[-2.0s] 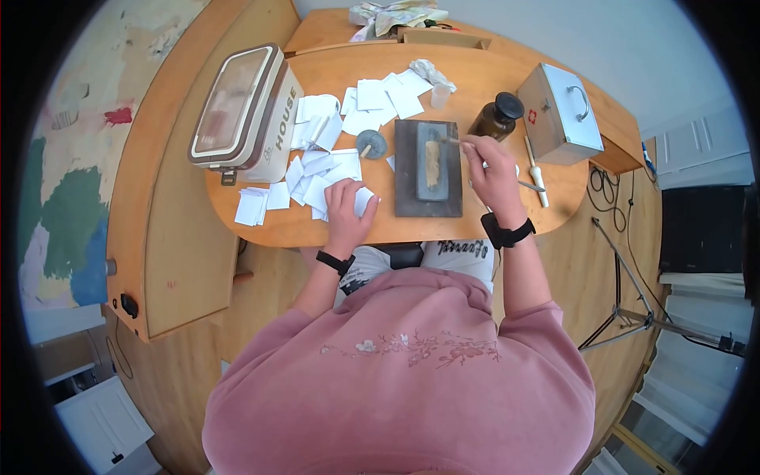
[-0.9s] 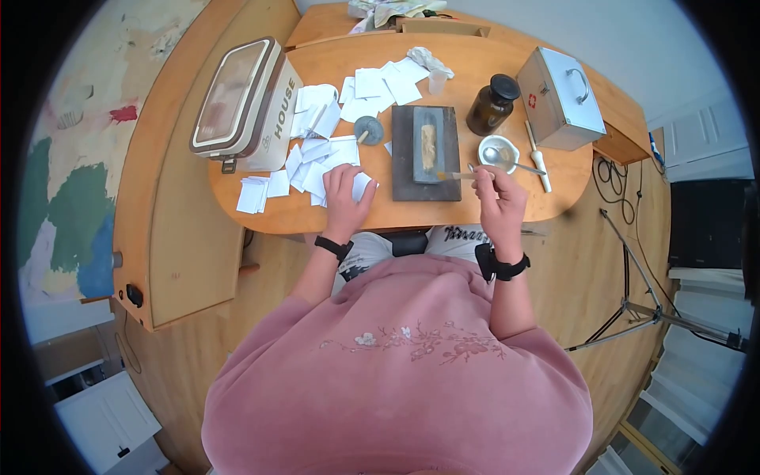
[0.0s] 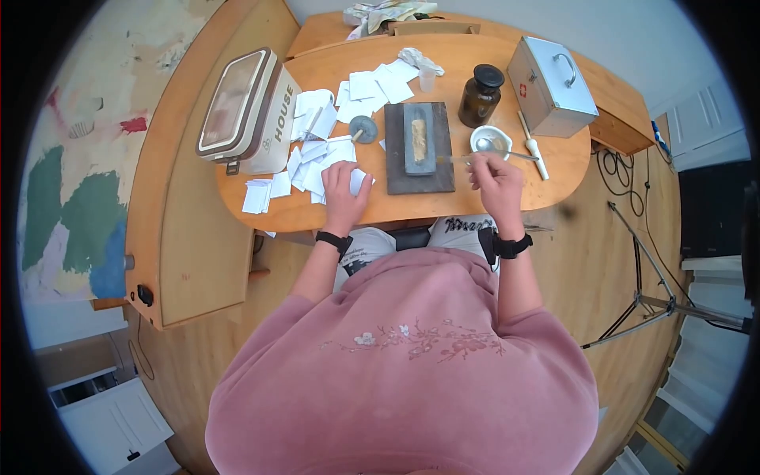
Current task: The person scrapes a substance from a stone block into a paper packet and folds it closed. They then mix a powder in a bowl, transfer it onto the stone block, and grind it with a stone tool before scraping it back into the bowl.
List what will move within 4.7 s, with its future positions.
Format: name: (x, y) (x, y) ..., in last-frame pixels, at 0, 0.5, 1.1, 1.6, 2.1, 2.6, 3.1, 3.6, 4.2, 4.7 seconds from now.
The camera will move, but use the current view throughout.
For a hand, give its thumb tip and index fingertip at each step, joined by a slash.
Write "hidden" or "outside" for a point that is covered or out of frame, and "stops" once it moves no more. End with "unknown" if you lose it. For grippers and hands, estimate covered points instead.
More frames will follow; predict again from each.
small wooden-handled brush: (461, 159) (462, 151) (459, 137) (457, 126) (457, 113) (454, 109) (464, 115) (400, 201) (409, 194) (386, 183)
left hand: (369, 178)/(356, 166) (370, 178)/(358, 166) (369, 177)/(358, 166) (369, 177)/(358, 166) (370, 179)/(358, 167) (371, 180)/(358, 168) (370, 181)/(357, 167) (366, 178)/(354, 166) (361, 176)/(351, 164) (353, 176)/(344, 161)
right hand: (479, 156)/(475, 157) (472, 150)/(469, 155) (463, 138)/(463, 144) (459, 127)/(460, 137) (454, 116)/(456, 124) (450, 111)/(454, 119) (460, 122)/(462, 119) (388, 221)/(387, 208) (399, 211)/(397, 202) (382, 204)/(386, 199)

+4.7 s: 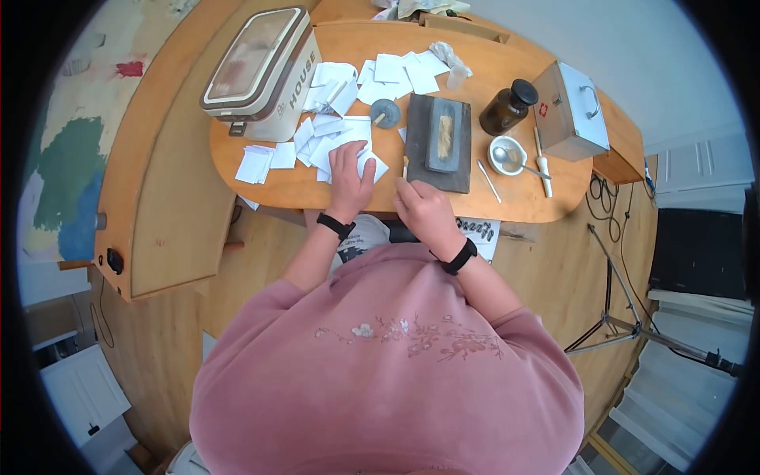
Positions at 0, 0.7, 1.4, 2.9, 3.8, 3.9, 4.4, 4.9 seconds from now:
small wooden-handled brush: (405, 173) (422, 155) hidden (478, 126) (472, 173) stops
right hand: (402, 195)/(407, 191) (406, 171)/(413, 174) (406, 144)/(411, 148) (487, 130)/(486, 128) (536, 183)/(533, 190) (546, 180)/(545, 183) (532, 171)/(534, 169) (537, 165)/(531, 166)

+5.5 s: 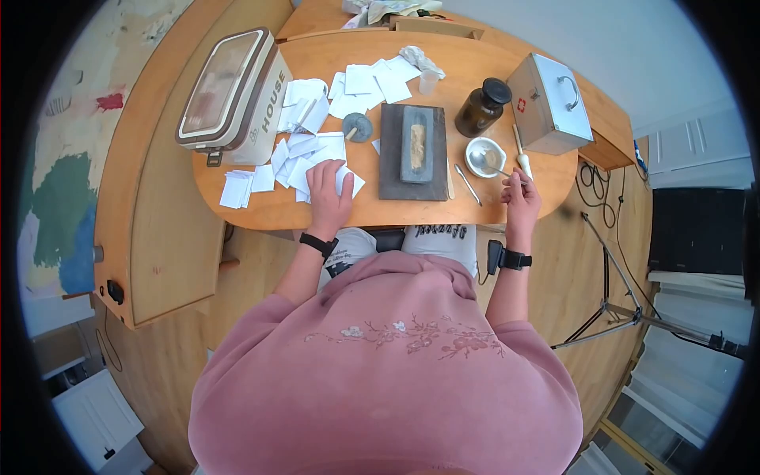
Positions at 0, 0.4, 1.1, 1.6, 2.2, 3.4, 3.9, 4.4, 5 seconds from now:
thin metal spatula: (468, 184) (468, 184) (466, 185) (466, 186) (465, 187) (473, 189) (484, 184) stops
right hand: (515, 173)/(511, 169) (511, 182)/(507, 182) (476, 198)/(480, 200) (475, 200)/(480, 201) (477, 201)/(481, 202) (475, 188)/(476, 185) (487, 179)/(487, 179) (493, 179)/(493, 181) (488, 182)/(487, 185)

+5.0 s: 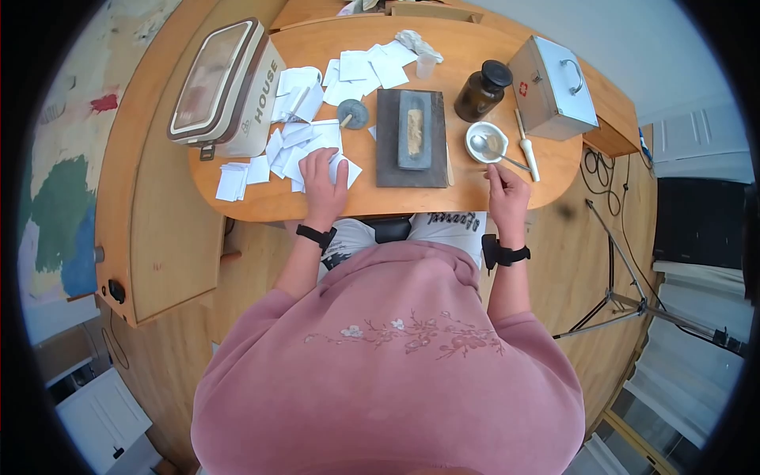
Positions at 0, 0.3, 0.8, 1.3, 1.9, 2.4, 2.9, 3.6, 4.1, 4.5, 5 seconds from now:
thin metal spatula: (490, 172) (493, 170) (430, 159) (419, 155) (426, 157) (427, 146) (428, 147) (428, 154) (420, 157) stops
right hand: (490, 168)/(489, 171) (494, 166)/(495, 168) (439, 165)/(438, 159) (426, 160)/(425, 155) (432, 161)/(432, 156) (434, 155)/(433, 149) (436, 154)/(434, 149) (433, 160)/(433, 155) (430, 169)/(426, 162) stops

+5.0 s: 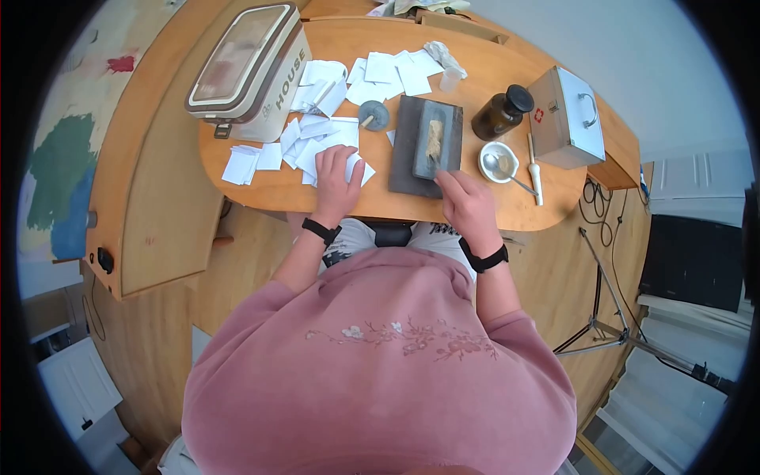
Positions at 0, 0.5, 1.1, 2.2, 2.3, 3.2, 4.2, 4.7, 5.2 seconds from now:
thin metal spatula: (437, 170) (434, 174) (434, 169) (442, 137) (443, 132) (448, 138) (440, 137) (438, 178) (438, 173)
right hand: (446, 187)/(442, 178) (439, 182)/(437, 177) (436, 179)/(437, 175) (448, 150)/(444, 141) (450, 147)/(447, 138) (452, 143)/(452, 136) (446, 144)/(443, 135) (443, 189)/(444, 181) (430, 192)/(436, 185)

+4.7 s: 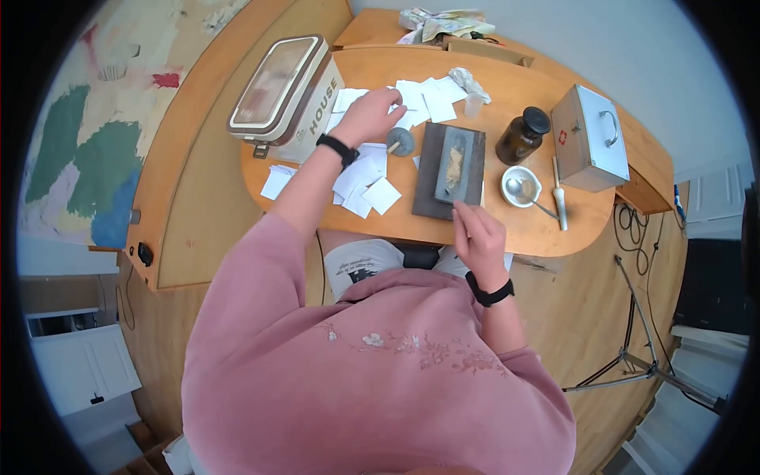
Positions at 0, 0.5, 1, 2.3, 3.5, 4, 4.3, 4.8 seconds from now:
white folded paper packet: (400, 93) (399, 92) (399, 91) (425, 206) (397, 236) (391, 186) (402, 180) (417, 166)
left hand: (403, 109)/(397, 104) (407, 85)/(406, 78) (405, 81)/(406, 82) (410, 190)/(410, 184) (389, 194)/(408, 202) (369, 165)/(385, 168) (377, 160)/(394, 163) (393, 146)/(406, 149)
right hand: (458, 212)/(458, 204) (445, 215)/(451, 209) (441, 216)/(451, 202) (421, 221)/(436, 187) (414, 237)/(390, 215) (449, 217)/(448, 201) (448, 209)/(445, 199) (455, 215)/(451, 204)

